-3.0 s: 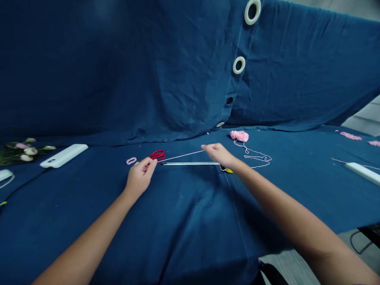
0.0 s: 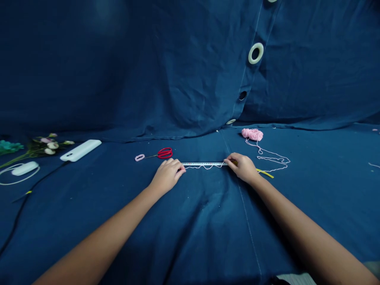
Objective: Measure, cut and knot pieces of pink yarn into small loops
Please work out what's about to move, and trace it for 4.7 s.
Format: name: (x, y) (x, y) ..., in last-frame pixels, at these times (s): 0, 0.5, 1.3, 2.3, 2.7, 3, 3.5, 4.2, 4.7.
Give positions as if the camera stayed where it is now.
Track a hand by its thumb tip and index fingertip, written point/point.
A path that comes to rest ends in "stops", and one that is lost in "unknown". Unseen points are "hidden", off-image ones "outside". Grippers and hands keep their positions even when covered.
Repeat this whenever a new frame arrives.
red-handled scissors: (162, 154) (162, 154) (162, 154) (165, 162) (199, 178) (216, 204) (216, 204) (214, 191) (219, 171)
piece of pink yarn: (204, 166) (199, 159) (197, 161) (203, 164) (212, 164) (208, 166) (213, 166) (198, 163) (198, 161)
left hand: (186, 170)/(183, 172) (170, 158)/(169, 161) (163, 159)/(165, 162) (169, 164)/(171, 161) (197, 179)/(202, 172) (213, 179)/(215, 169) (212, 168)/(211, 172) (199, 157)/(200, 161) (199, 157)/(199, 160)
right hand: (226, 160)/(227, 163) (229, 157)/(232, 162) (229, 158)/(232, 163) (226, 158)/(227, 163) (225, 160)/(226, 164) (220, 166)/(220, 171) (218, 167)/(219, 167) (222, 194)/(217, 186) (219, 184)/(218, 183)

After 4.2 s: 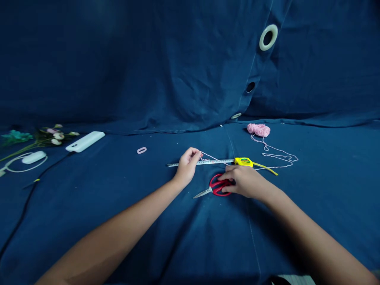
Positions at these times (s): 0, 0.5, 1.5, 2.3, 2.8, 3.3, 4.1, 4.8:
red-handled scissors: (216, 187) (221, 167) (219, 172) (219, 172) (220, 172) (228, 163) (209, 191) (209, 191)
piece of pink yarn: (199, 158) (199, 155) (203, 158) (203, 158) (202, 159) (203, 157) (205, 161) (352, 168)
piece of pink yarn: hidden hidden hidden hidden hidden (216, 169) (215, 168) (233, 170)
left hand: (201, 152)/(201, 156) (201, 151)/(201, 155) (207, 155)/(207, 158) (207, 153)/(206, 162) (211, 159)/(207, 169) (205, 156)/(208, 162) (214, 169)/(213, 176) (216, 172)/(214, 176)
right hand: (223, 190)/(218, 182) (220, 180)/(219, 179) (214, 166)/(215, 186) (216, 167)/(216, 184) (224, 160)/(215, 185) (225, 157)/(220, 171) (217, 168)/(218, 175) outside

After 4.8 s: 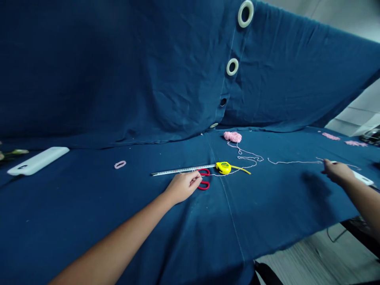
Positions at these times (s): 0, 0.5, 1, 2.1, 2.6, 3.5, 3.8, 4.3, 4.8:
piece of pink yarn: (216, 175) (216, 175) (193, 175) (186, 174) (184, 163) (190, 167) (190, 168) (190, 166) (187, 161)
left hand: (201, 178)/(200, 183) (195, 179)/(195, 183) (187, 187)/(189, 188) (174, 171)/(175, 177) (154, 164)/(153, 170) (161, 170)/(156, 174) (161, 170)/(156, 174) (160, 169)/(155, 174) (151, 163)/(148, 168)
right hand: (320, 149)/(326, 165) (240, 164)/(239, 166) (195, 178)/(198, 177) (197, 176)/(198, 179) (212, 159)/(216, 166) (220, 161)/(222, 166) (220, 162)/(223, 166) (221, 162)/(223, 166) (220, 158)/(222, 164)

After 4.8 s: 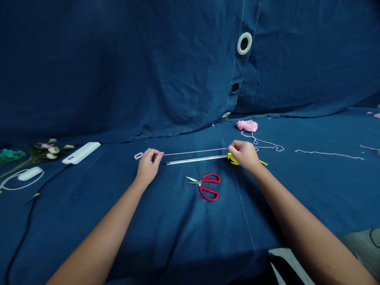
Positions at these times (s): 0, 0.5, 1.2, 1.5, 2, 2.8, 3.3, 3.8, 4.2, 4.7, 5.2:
red-handled scissors: (205, 184) (205, 184) (205, 186) (201, 187) (203, 179) (200, 174) (200, 172) stops
piece of pink yarn: (196, 151) (197, 163) (191, 165) (184, 163) (181, 161) (185, 164) (187, 166) (188, 168) stops
left hand: (163, 153)/(161, 158) (209, 169)/(211, 168) (186, 154)/(186, 162) (179, 150)/(181, 155) (175, 148)/(177, 152) (180, 150)/(182, 155) (188, 155)/(190, 163) (192, 157)/(191, 164) (193, 158)/(192, 166) (193, 156)/(192, 161) (194, 158)/(193, 162)
right hand: (230, 148)/(233, 154) (210, 165)/(214, 172) (206, 184)/(211, 181) (206, 192)/(202, 182) (206, 184)/(206, 179) (199, 166)/(196, 185) (200, 164)/(196, 183) (198, 166)/(198, 182) (198, 166)/(198, 181) (202, 163)/(199, 179) (206, 163)/(198, 180)

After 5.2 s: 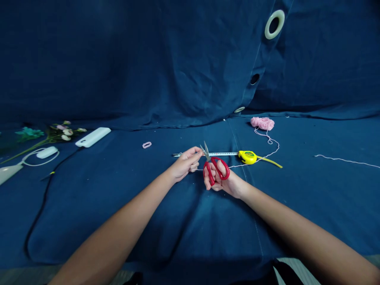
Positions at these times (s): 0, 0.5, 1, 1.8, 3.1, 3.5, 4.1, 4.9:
red-handled scissors: (213, 166) (218, 160) (214, 162) stops
piece of pink yarn: (197, 162) (198, 161) (191, 157) (201, 159) (213, 173) (341, 160) stops
pink yarn strand: hidden hidden (207, 169) (237, 166) (214, 170) (226, 167) (196, 167) (194, 157)
left hand: (204, 152)/(202, 156) (205, 156)/(203, 159) (188, 145)/(196, 144) (200, 155)/(206, 152) (196, 148)/(198, 158) (199, 149)/(200, 158) (189, 160)/(193, 160) (172, 153)/(172, 155)
right hand: (217, 159)/(206, 177) (224, 158)/(210, 169) (209, 166)/(211, 169) (202, 175)/(200, 172) (228, 175)/(232, 181) (359, 143)/outside (208, 165)/(205, 162) (213, 158)/(221, 167)

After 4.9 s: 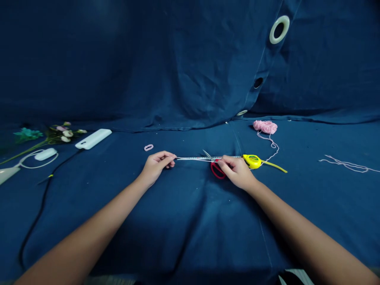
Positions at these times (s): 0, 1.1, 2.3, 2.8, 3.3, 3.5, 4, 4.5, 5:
red-handled scissors: (216, 166) (216, 166) (216, 166) (216, 167) (216, 165) (218, 169) (209, 186) stops
pink yarn strand: (198, 160) (211, 154) (204, 169) (193, 171) (188, 166) (186, 164) (189, 165) (194, 170) (196, 173)
left hand: (175, 156)/(176, 158) (177, 157)/(179, 159) (208, 170)/(211, 175) (191, 161)/(193, 168) (179, 152)/(180, 160) (176, 151)/(177, 160) (182, 153)/(184, 161) (193, 163)/(196, 172) (196, 164)/(197, 174)
right hand: (218, 162)/(226, 171) (244, 151)/(243, 153) (210, 169)/(207, 171) (215, 168)/(221, 171) (219, 170)/(221, 167) (217, 178)/(219, 176) (204, 184)/(206, 198) (202, 180)/(206, 198) (202, 178)/(204, 198)

